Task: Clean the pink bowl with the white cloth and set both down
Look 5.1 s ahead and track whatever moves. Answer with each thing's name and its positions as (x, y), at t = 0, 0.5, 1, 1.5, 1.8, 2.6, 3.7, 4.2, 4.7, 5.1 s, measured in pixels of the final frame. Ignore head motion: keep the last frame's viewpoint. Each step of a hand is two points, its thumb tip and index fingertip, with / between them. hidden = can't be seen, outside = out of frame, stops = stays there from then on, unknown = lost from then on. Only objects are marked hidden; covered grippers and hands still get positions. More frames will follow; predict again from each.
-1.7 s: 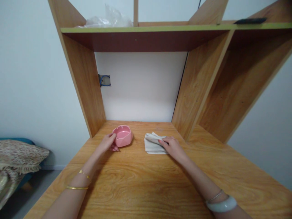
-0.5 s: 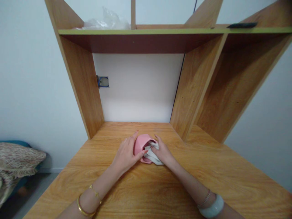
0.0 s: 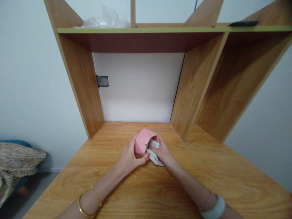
pink bowl: (145, 142) (143, 146) (144, 153) (146, 157) (145, 151) (145, 150) (145, 142) (144, 155) (145, 142) (142, 148)
white cloth: (155, 153) (153, 153) (153, 156) (154, 152) (156, 157) (156, 160) (156, 161) (156, 164) (156, 160) (156, 155)
left hand: (148, 156)/(139, 132) (146, 156)/(137, 134) (143, 158)/(139, 135) (145, 161)/(145, 140) (143, 154)/(139, 133) (145, 160)/(140, 133) (145, 155)/(138, 134) (144, 160)/(142, 139) (146, 153)/(137, 133) (142, 153)/(139, 137)
right hand: (148, 145)/(153, 136) (153, 144)/(157, 125) (148, 149)/(155, 130) (152, 149)/(152, 128) (155, 147)/(155, 129) (153, 144)/(159, 127) (149, 145)/(157, 130) (154, 149)/(153, 129) (154, 144)/(158, 130) (154, 140)/(162, 126)

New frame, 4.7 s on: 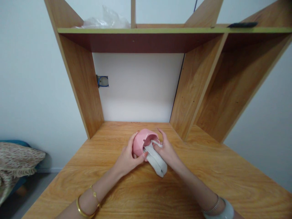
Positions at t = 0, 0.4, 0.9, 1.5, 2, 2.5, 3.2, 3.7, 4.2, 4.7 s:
pink bowl: (145, 142) (142, 148) (130, 137) (138, 139) (160, 135) (171, 138) stops
white cloth: (156, 160) (156, 155) (157, 157) (145, 177) (145, 177) (145, 179) (160, 169) (156, 168) (164, 168) (158, 166)
left hand: (146, 153)/(137, 133) (142, 153)/(139, 137) (123, 134)/(123, 135) (133, 138)/(129, 134) (140, 144)/(141, 143) (142, 165)/(137, 168) (143, 149)/(157, 151) (150, 159)/(156, 155) (157, 176)/(165, 167) (135, 156)/(138, 159)
right hand: (154, 144)/(157, 130) (154, 140)/(161, 126) (156, 144)/(158, 142) (149, 141)/(150, 137) (169, 137)/(166, 131) (179, 136)/(176, 135) (162, 153)/(165, 137) (172, 163)/(173, 144) (191, 171)/(190, 154) (179, 153)/(177, 132)

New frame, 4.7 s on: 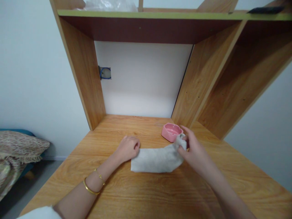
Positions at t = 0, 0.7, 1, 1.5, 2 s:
white cloth: (159, 158) (146, 156) (148, 157) (182, 150) (190, 148)
left hand: (137, 148)/(140, 151) (130, 140)/(133, 143) (127, 139)/(130, 141) (131, 142)/(134, 146) (131, 142)/(134, 145)
right hand: (181, 147)/(180, 127) (136, 157)/(134, 141) (149, 171)/(139, 165) (187, 157)/(176, 149) (166, 153)/(156, 146)

